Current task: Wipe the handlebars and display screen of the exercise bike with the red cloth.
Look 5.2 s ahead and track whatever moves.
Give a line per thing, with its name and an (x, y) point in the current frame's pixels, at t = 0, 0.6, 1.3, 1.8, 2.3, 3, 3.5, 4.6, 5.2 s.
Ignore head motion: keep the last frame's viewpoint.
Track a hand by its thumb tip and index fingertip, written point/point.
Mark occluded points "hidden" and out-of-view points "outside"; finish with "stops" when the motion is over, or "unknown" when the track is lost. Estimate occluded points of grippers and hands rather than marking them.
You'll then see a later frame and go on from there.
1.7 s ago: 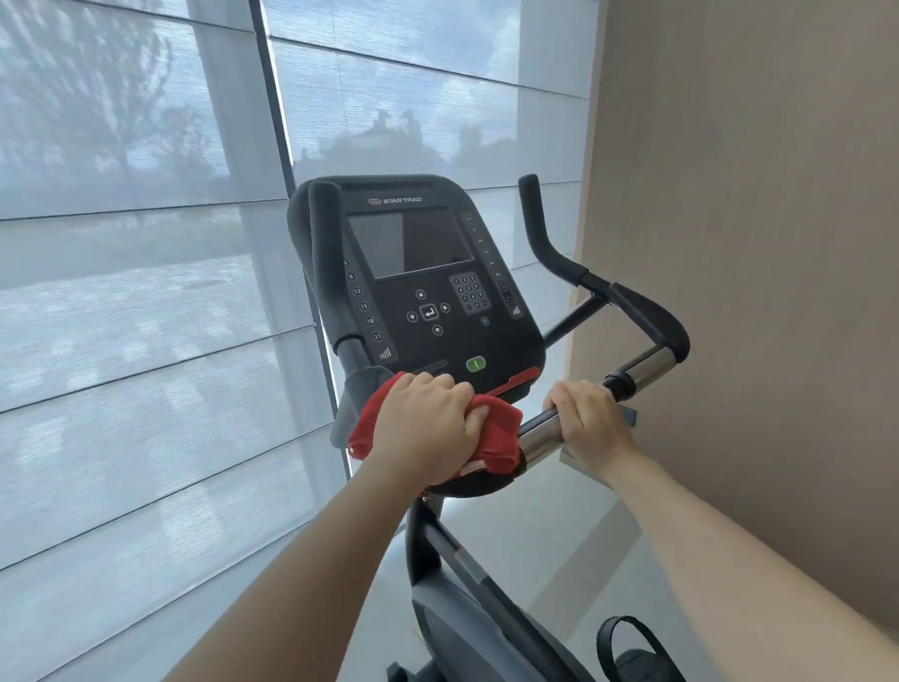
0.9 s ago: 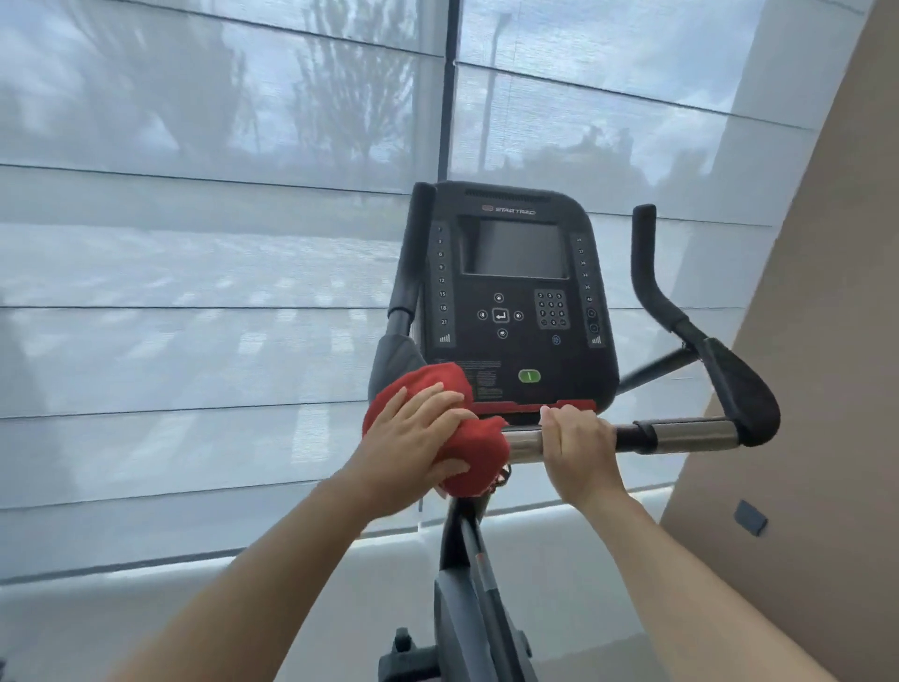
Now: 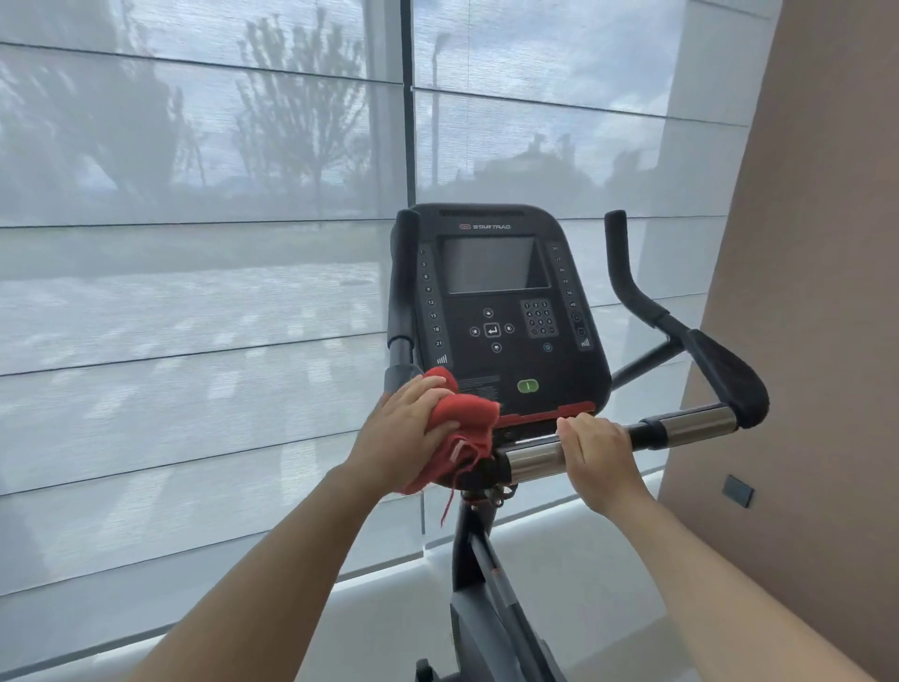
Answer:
red cloth: (447, 426) (438, 403) (403, 379) (409, 410) (414, 407) (416, 424) (444, 455) (472, 473) (464, 462)
left hand: (458, 418)/(458, 390) (441, 402)/(449, 389) (398, 363)/(409, 353) (411, 409)/(414, 385) (419, 400)/(416, 381) (438, 403)/(422, 383) (473, 454)/(474, 401) (489, 459)/(442, 431) (469, 470)/(453, 431)
right hand: (566, 419)/(571, 454) (567, 420)/(576, 454) (569, 420)/(575, 453) (569, 422)/(574, 454) (567, 424)/(573, 454) (568, 424)/(571, 454) (571, 423)/(571, 456) (599, 430)/(593, 453) (605, 429)/(592, 453)

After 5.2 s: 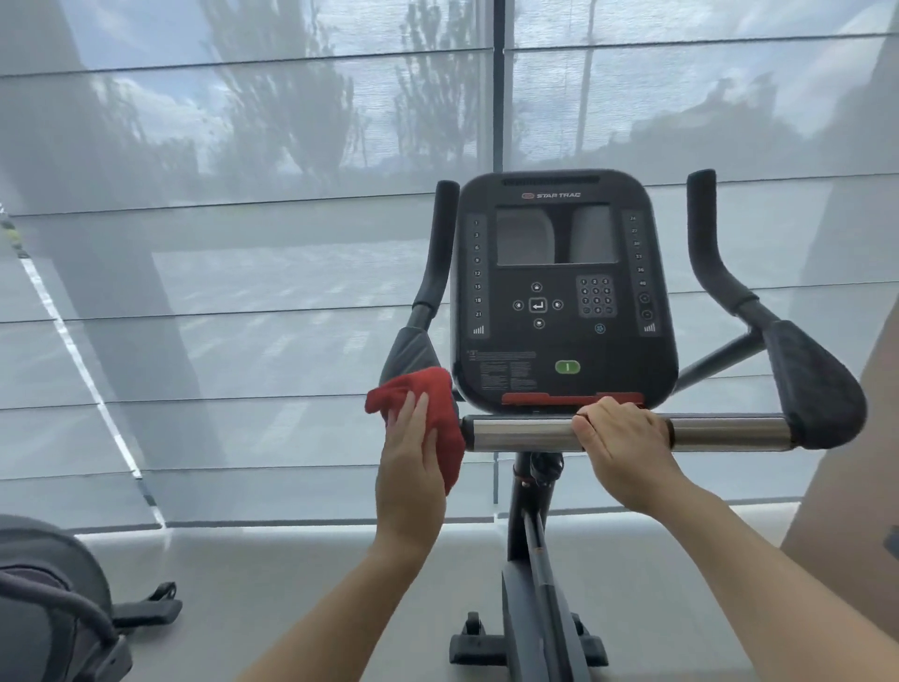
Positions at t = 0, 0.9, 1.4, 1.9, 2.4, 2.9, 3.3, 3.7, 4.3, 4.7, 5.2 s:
red cloth: (424, 418) (436, 375) (451, 394) (507, 428) (494, 436) (579, 436) (561, 436) (561, 435) (536, 431) (531, 436) (622, 427)
left hand: (425, 426)/(421, 389) (471, 367)/(466, 380) (475, 375)/(474, 396) (526, 406)/(527, 380) (450, 348)/(464, 350) (500, 344)/(511, 350) (494, 343)/(506, 350) (492, 344)/(504, 354) (490, 339)/(503, 348) (497, 340)/(504, 349) (496, 347)/(501, 357)
right hand: (584, 413)/(580, 438) (585, 408)/(581, 435) (586, 409)/(584, 438) (650, 367)/(622, 378) (494, 419)/(513, 419) (579, 424)/(585, 411) (573, 408)/(571, 412) (571, 402)/(579, 415) (536, 425)/(536, 413) (523, 415)/(544, 415) (627, 401)/(633, 404)

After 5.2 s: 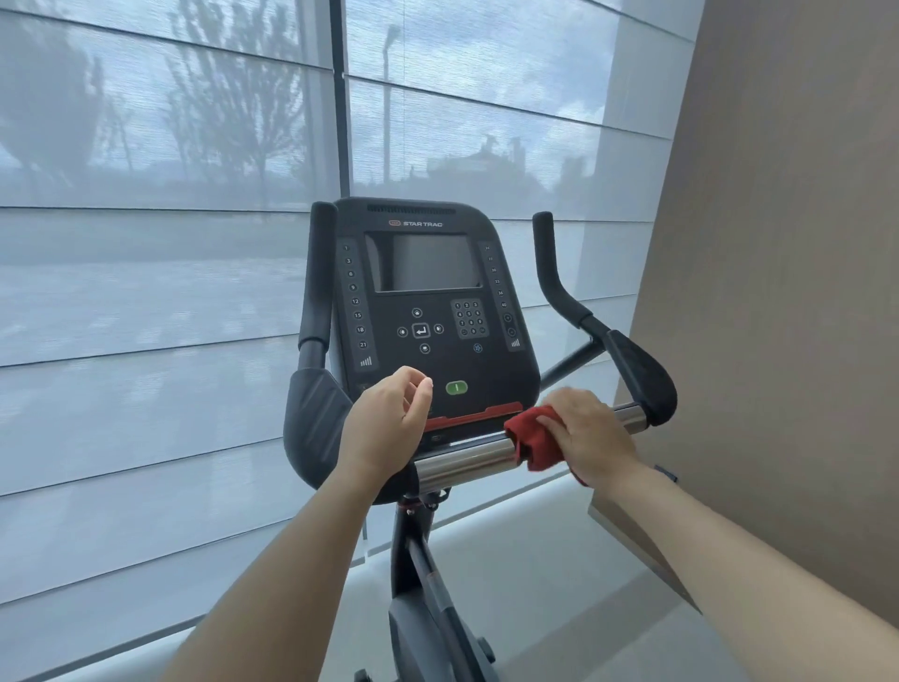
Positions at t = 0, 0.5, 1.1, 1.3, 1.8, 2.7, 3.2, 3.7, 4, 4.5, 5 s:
red cloth: (541, 437) (514, 463) (571, 441) (532, 454) (521, 453) (590, 426) (599, 439) (590, 438) (590, 440) (593, 439) (602, 439)
left hand: (425, 380)/(428, 389) (433, 387)/(433, 398) (444, 396)/(438, 411) (446, 393)/(440, 407) (428, 387)/(418, 412) (487, 389)/(482, 404) (518, 388)/(514, 406) (522, 387)/(511, 403) (523, 389)/(513, 403) (526, 393)/(518, 408) (535, 393)/(521, 409)
right hand: (543, 413)/(544, 415) (517, 431)/(509, 430) (582, 401)/(577, 417) (542, 425)/(532, 435) (528, 412)/(519, 429) (598, 406)/(594, 404) (613, 400)/(604, 419) (595, 410)/(588, 423) (598, 395)/(603, 418) (606, 404)/(595, 415) (608, 444)/(598, 401)

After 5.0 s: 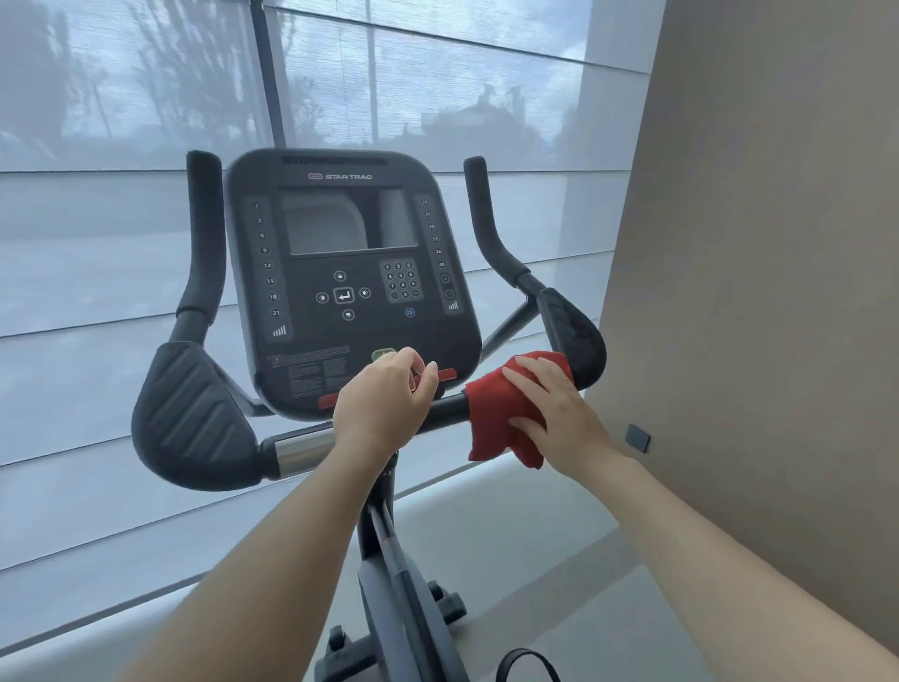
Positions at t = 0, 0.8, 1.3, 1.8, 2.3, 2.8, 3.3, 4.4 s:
red cloth: (510, 408) (519, 405) (556, 396) (516, 414) (553, 394) (558, 397) (533, 399) (537, 401)
left hand: (429, 361)/(418, 379) (436, 360)/(437, 366) (579, 385)/(541, 342) (523, 380)/(487, 379) (547, 339)/(538, 368) (546, 344)/(534, 369) (525, 353)/(507, 375) (529, 390)/(517, 361)
right hand: (516, 413)/(508, 367) (519, 406)/(530, 360) (624, 378)/(615, 340) (611, 393)/(596, 361) (575, 317)/(557, 313) (582, 310)/(548, 326) (579, 309)/(553, 329) (576, 303)/(552, 331)

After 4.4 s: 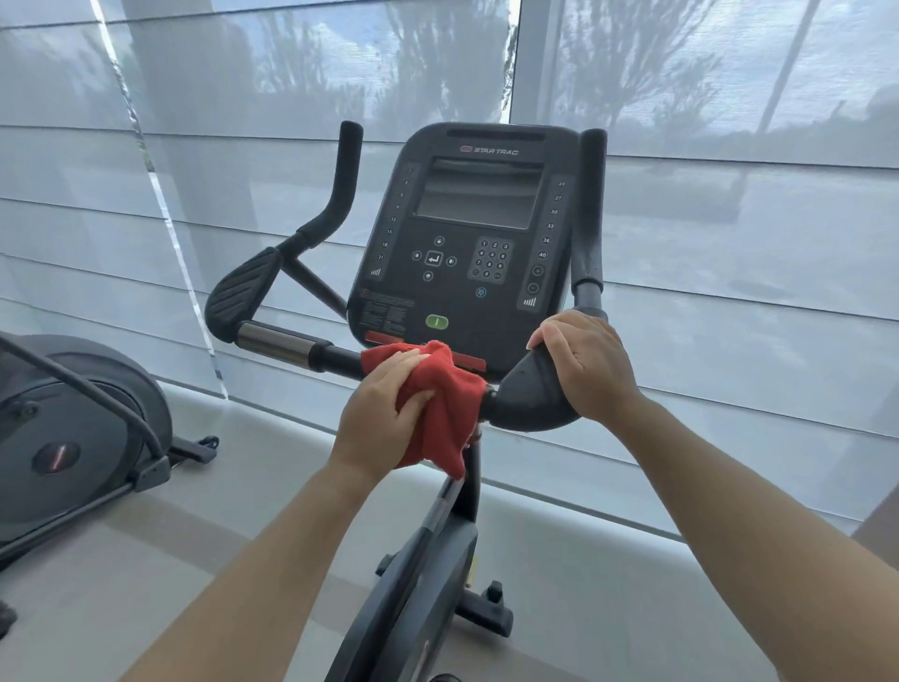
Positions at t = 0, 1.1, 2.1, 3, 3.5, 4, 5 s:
red cloth: (431, 402) (597, 318) (529, 386) (533, 388) (533, 394) (585, 364) (572, 346)
left hand: (426, 386)/(433, 351) (604, 281)/(594, 271) (520, 358)/(509, 374) (543, 333)/(519, 347) (534, 350)/(519, 339) (601, 323)/(564, 316) (584, 285)/(560, 301)
right hand: (555, 323)/(533, 350) (688, 289)/(648, 302) (605, 304)/(570, 303) (594, 306)/(561, 300) (569, 282)/(536, 308) (577, 254)/(554, 283) (586, 248)/(570, 284)

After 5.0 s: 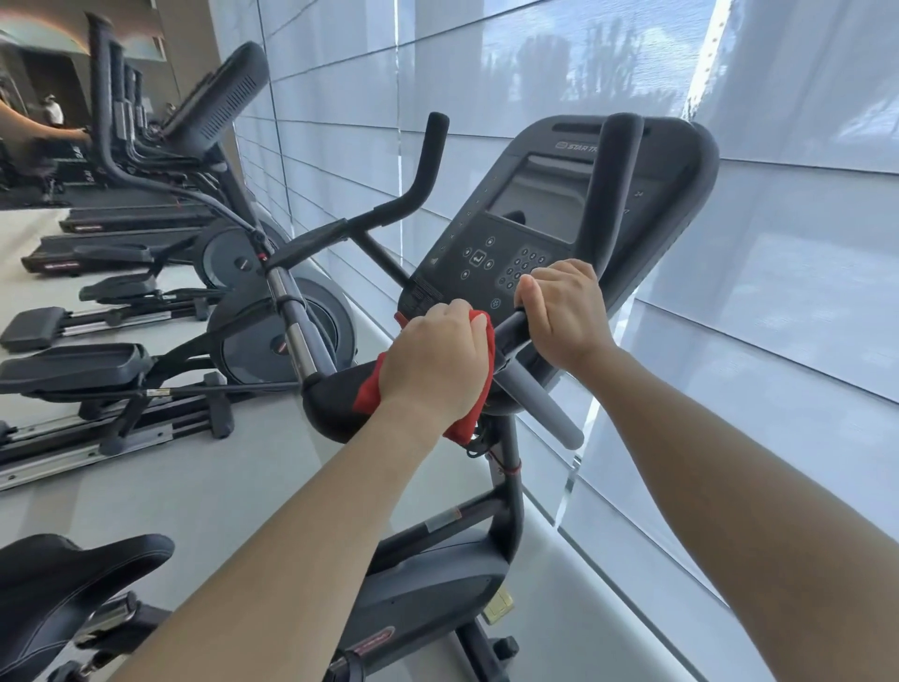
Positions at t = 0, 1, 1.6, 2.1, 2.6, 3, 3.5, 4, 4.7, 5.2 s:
red cloth: (442, 377) (349, 377) (362, 386) (326, 395) (351, 406) (383, 379) (401, 375) (401, 373) (444, 355) (398, 386)
left hand: (475, 309)/(466, 322) (333, 341)/(334, 339) (363, 339)/(363, 353) (296, 347)/(298, 342) (343, 383)/(348, 362) (396, 337)/(418, 323) (386, 339)/(417, 316) (377, 318)/(399, 324) (385, 310)/(409, 344) (354, 302)/(388, 348)
right hand: (534, 269)/(535, 315) (480, 305)/(475, 317) (469, 311)/(452, 337) (447, 280)/(445, 312) (450, 284)/(431, 312) (497, 258)/(467, 276) (467, 299)/(461, 302) (389, 369)/(421, 364) (435, 330)/(501, 322) (379, 387)/(440, 386)

